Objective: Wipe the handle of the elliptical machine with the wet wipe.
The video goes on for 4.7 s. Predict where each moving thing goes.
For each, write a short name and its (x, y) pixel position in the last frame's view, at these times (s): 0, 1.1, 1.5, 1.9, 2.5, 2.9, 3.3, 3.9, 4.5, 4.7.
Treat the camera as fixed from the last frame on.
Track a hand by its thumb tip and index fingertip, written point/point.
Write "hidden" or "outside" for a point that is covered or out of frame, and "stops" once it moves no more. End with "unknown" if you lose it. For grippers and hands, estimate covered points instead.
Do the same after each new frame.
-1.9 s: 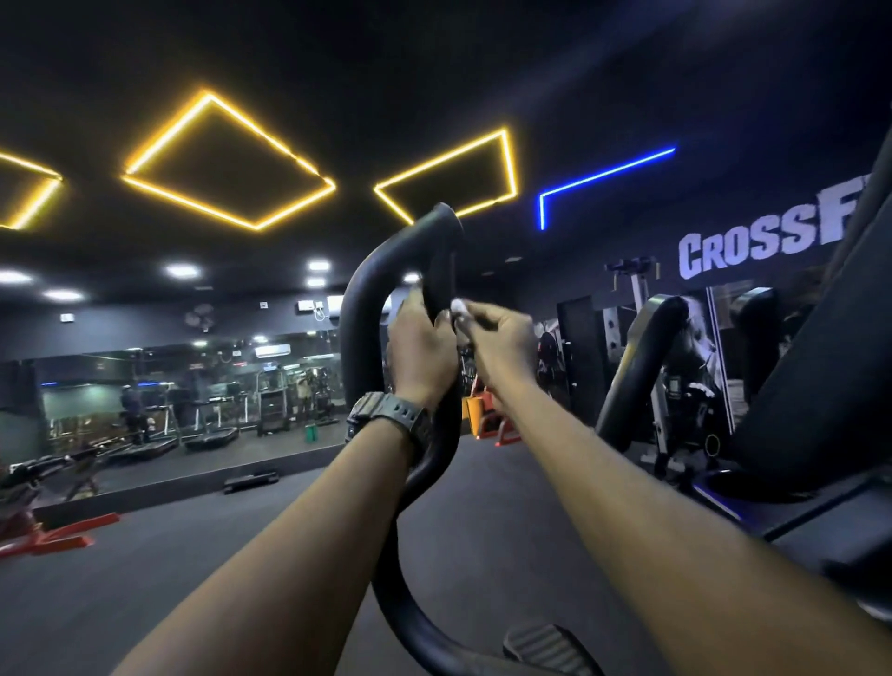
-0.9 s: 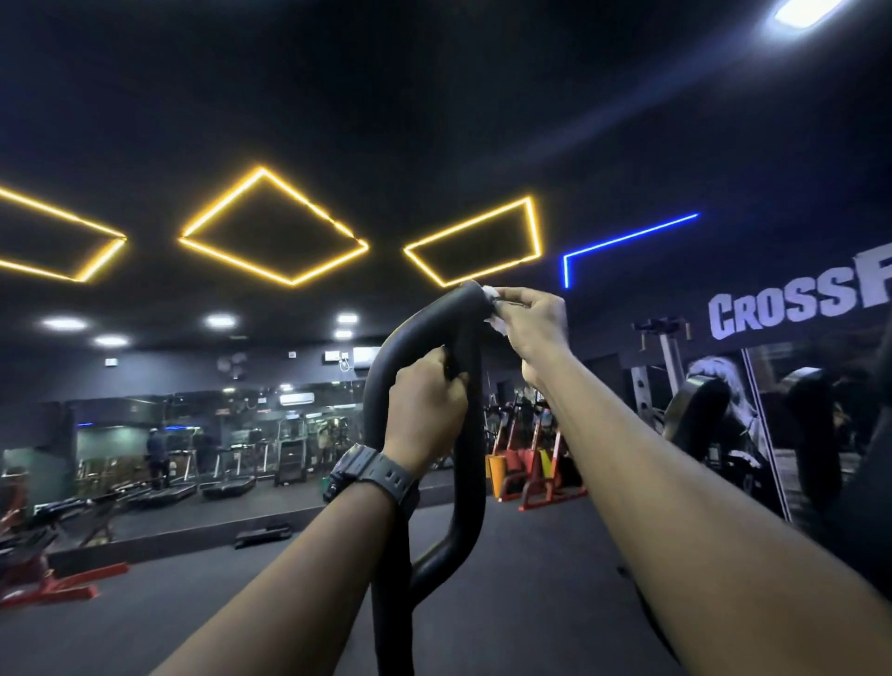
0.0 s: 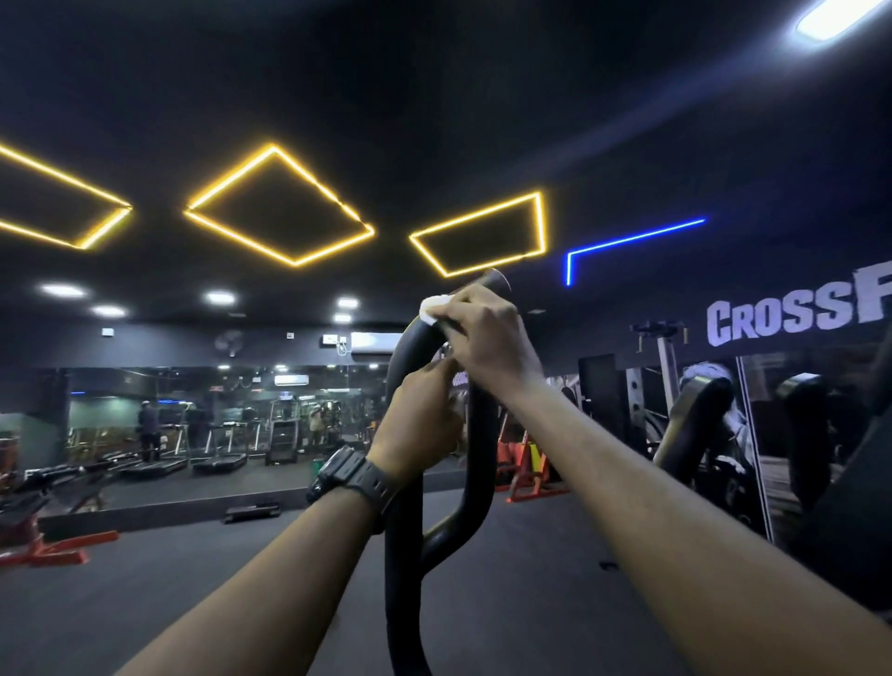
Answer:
white wet wipe: (433, 308) (386, 423) (380, 547) outside (419, 670) outside outside outside outside outside
left hand: (453, 394)/(470, 377) (374, 467)/(400, 475) (374, 547)/(400, 558) (381, 593)/(403, 609) (382, 612)/(405, 655) (397, 628)/(425, 662) (406, 661)/outside outside outside outside
right hand: (448, 317)/(437, 307) (400, 452)/(397, 444) (379, 580)/(384, 574) outside outside outside outside outside outside outside

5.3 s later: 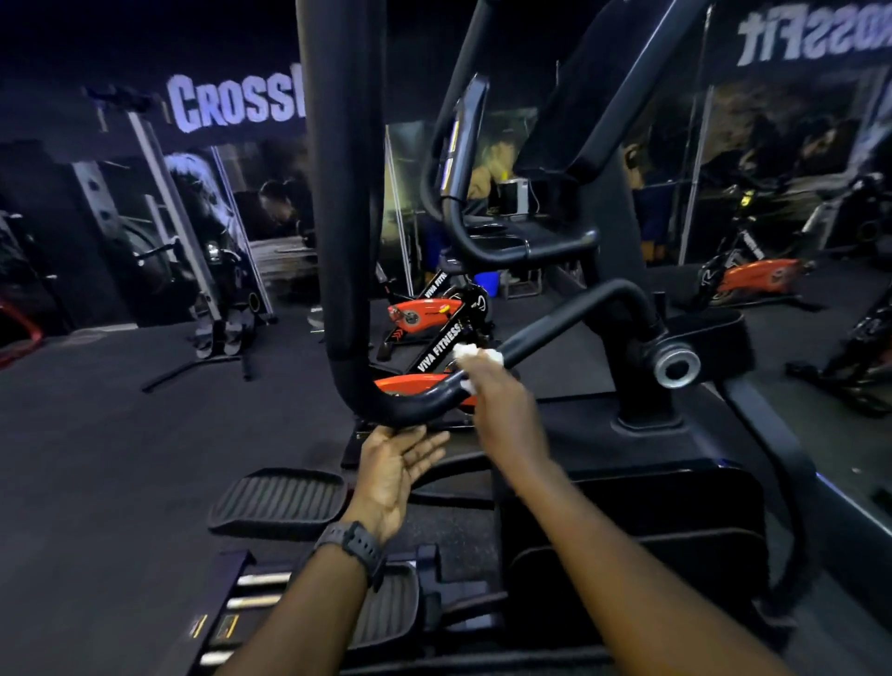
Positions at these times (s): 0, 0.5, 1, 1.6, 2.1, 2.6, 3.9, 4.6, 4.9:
white wet wipe: (475, 360) (432, 417) (480, 378) (481, 353) (546, 313) (516, 333) (574, 314) (519, 334) (499, 349)
left hand: (423, 434)/(425, 416) (405, 438)/(410, 417) (425, 423)/(430, 422) (470, 408)/(470, 361) (510, 397)/(499, 342) (541, 399)/(517, 333) (543, 358)/(548, 315) (452, 380)/(461, 376) (405, 432)/(403, 440)
right hand: (478, 406)/(454, 366) (434, 409)/(413, 413) (469, 371)/(464, 376) (503, 393)/(477, 353) (566, 342)/(543, 302) (564, 358)/(531, 322) (564, 336)/(576, 308) (520, 345)/(498, 345) (494, 342)/(481, 352)

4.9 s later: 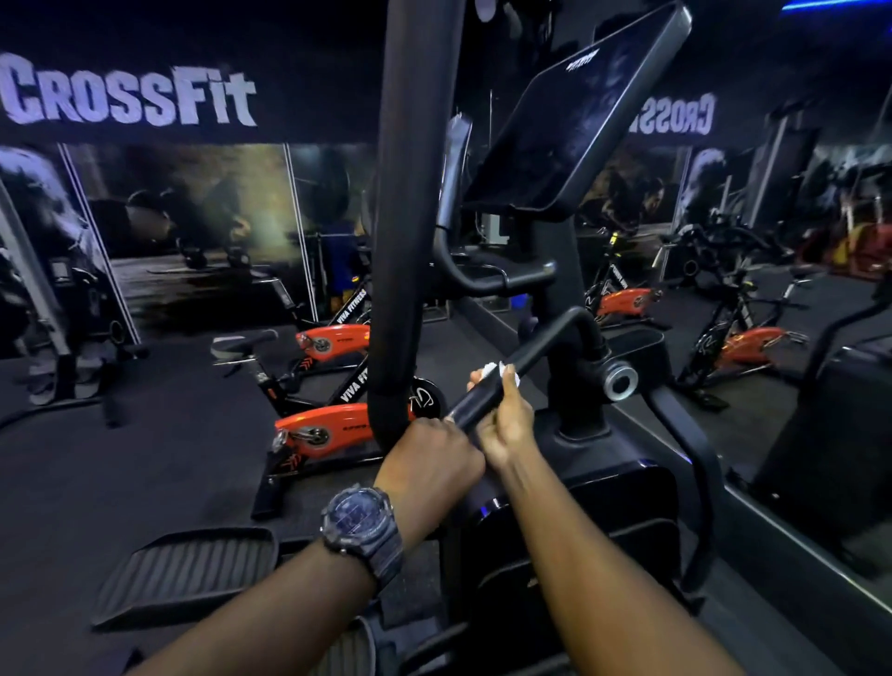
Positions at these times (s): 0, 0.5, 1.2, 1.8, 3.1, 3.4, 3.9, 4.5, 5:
white wet wipe: (499, 374) (460, 405) (507, 368) (524, 357) (516, 364) (511, 364) (530, 380) (484, 402) (563, 331)
left hand: (437, 466)/(428, 475) (461, 425)/(462, 415) (466, 413)/(466, 410) (489, 429)/(481, 380) (491, 479)/(462, 406) (500, 474)/(465, 400) (487, 472)/(469, 398) (483, 468)/(466, 395) (481, 465)/(469, 394)
right hand: (495, 366)/(479, 377) (458, 386)/(451, 406) (510, 375)/(496, 348) (532, 373)/(506, 339) (515, 402)/(499, 350) (523, 403)/(509, 341) (545, 354)/(507, 352) (574, 360)/(488, 366) (623, 307)/(554, 306)

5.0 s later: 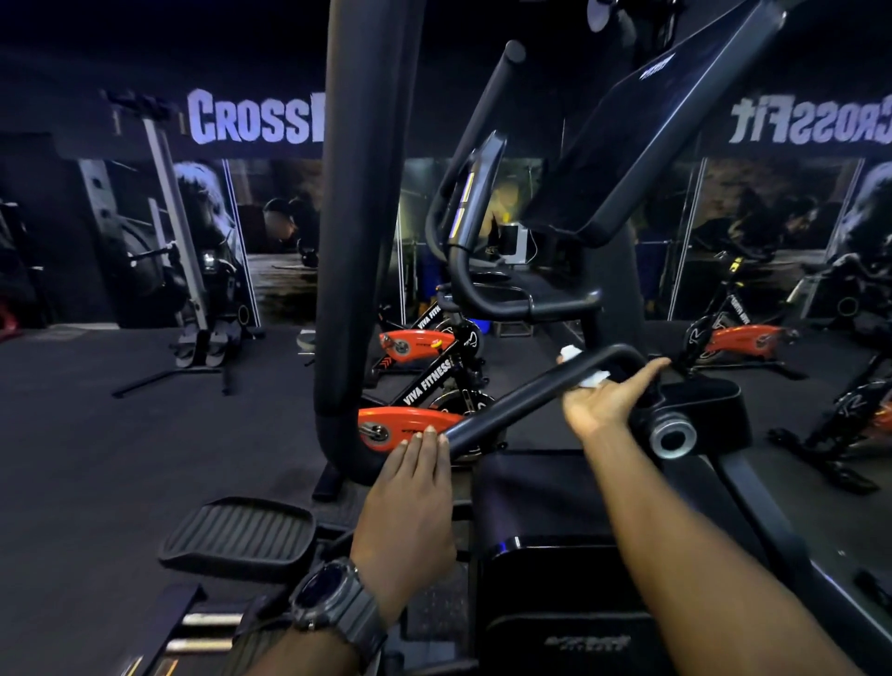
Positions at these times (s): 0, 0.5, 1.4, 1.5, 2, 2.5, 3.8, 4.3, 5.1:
white wet wipe: (584, 368) (480, 432) (427, 464) (397, 483) (403, 434) (355, 478) (353, 474) (354, 443) (309, 404)
left hand: (445, 502)/(445, 423) (437, 501)/(436, 424) (346, 497)/(383, 441) (339, 490)/(376, 434) (329, 504)/(323, 433) (304, 471)/(325, 407) (296, 453)/(323, 423) (313, 429)/(317, 408) (278, 404)/(309, 412)
right hand: (658, 350)/(579, 339) (551, 408)/(477, 409) (450, 446)/(428, 424) (421, 452)/(415, 424) (387, 460)/(422, 426) (313, 492)/(378, 438) (330, 458)/(370, 439) (332, 442)/(360, 425) (293, 370)/(335, 400)

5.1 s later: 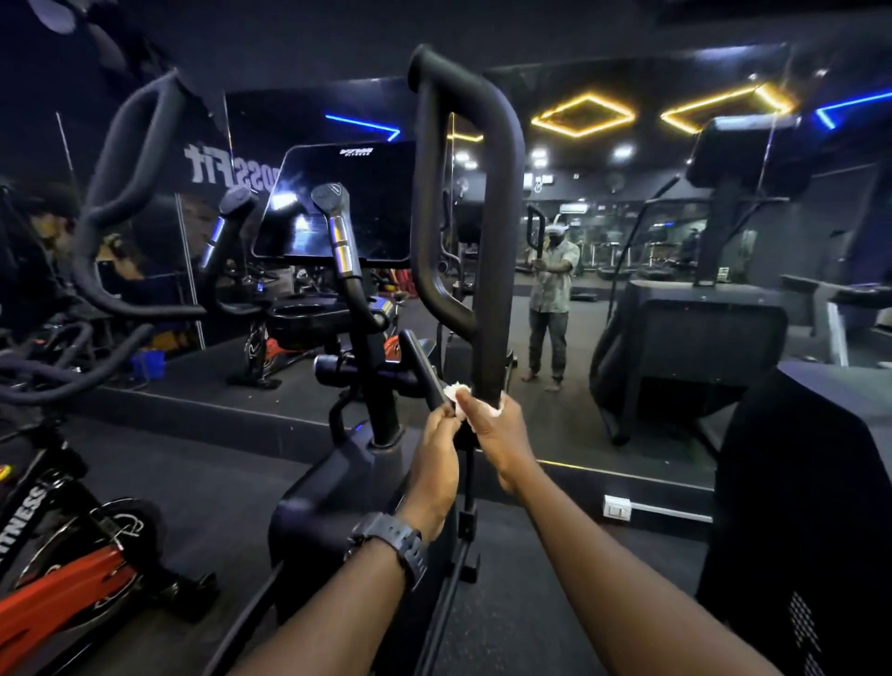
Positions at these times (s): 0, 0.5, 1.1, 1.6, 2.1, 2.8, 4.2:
white wet wipe: (467, 400) (492, 389) (490, 414) (498, 339) (488, 357) (489, 286) (480, 291)
left hand: (459, 411)/(475, 403) (440, 373)/(492, 390) (443, 366)/(489, 381) (449, 362)/(496, 379) (450, 335)/(503, 351) (502, 385)/(500, 363) (497, 363)/(473, 320)
right hand: (456, 379)/(456, 397) (526, 293)/(475, 316) (497, 423)/(499, 387) (498, 349)/(509, 347) (484, 367)/(489, 374) (482, 309)/(485, 305) (497, 278)/(484, 269)

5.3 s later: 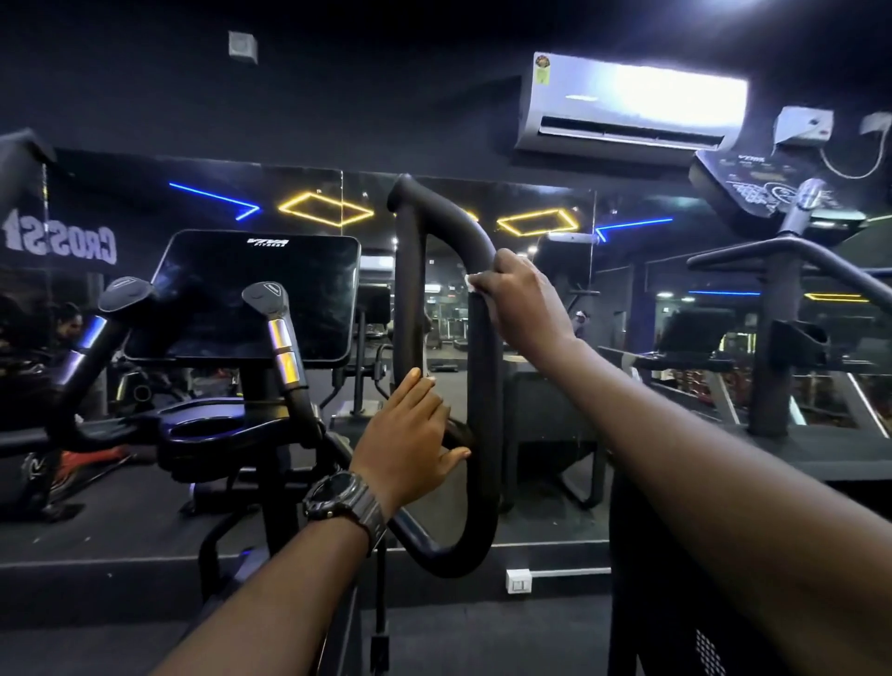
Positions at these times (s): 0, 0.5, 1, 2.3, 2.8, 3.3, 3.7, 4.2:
white wet wipe: (472, 283) (466, 381) (414, 362) hidden hidden (421, 277) (405, 265) (397, 309)
left hand: (470, 453)/(444, 413) (432, 443)/(424, 393) (413, 411)/(411, 375) (382, 391)/(396, 369) (382, 337)/(413, 325) (376, 322)/(403, 326) (338, 286)/(391, 317) (337, 271)/(386, 298)
right hand: (484, 287)/(481, 280) (478, 413)/(469, 398) (421, 363)/(412, 361) (399, 426)/(421, 400) (410, 354)/(388, 349) (398, 294)/(418, 269) (383, 326)/(392, 270) (404, 382)/(381, 333)

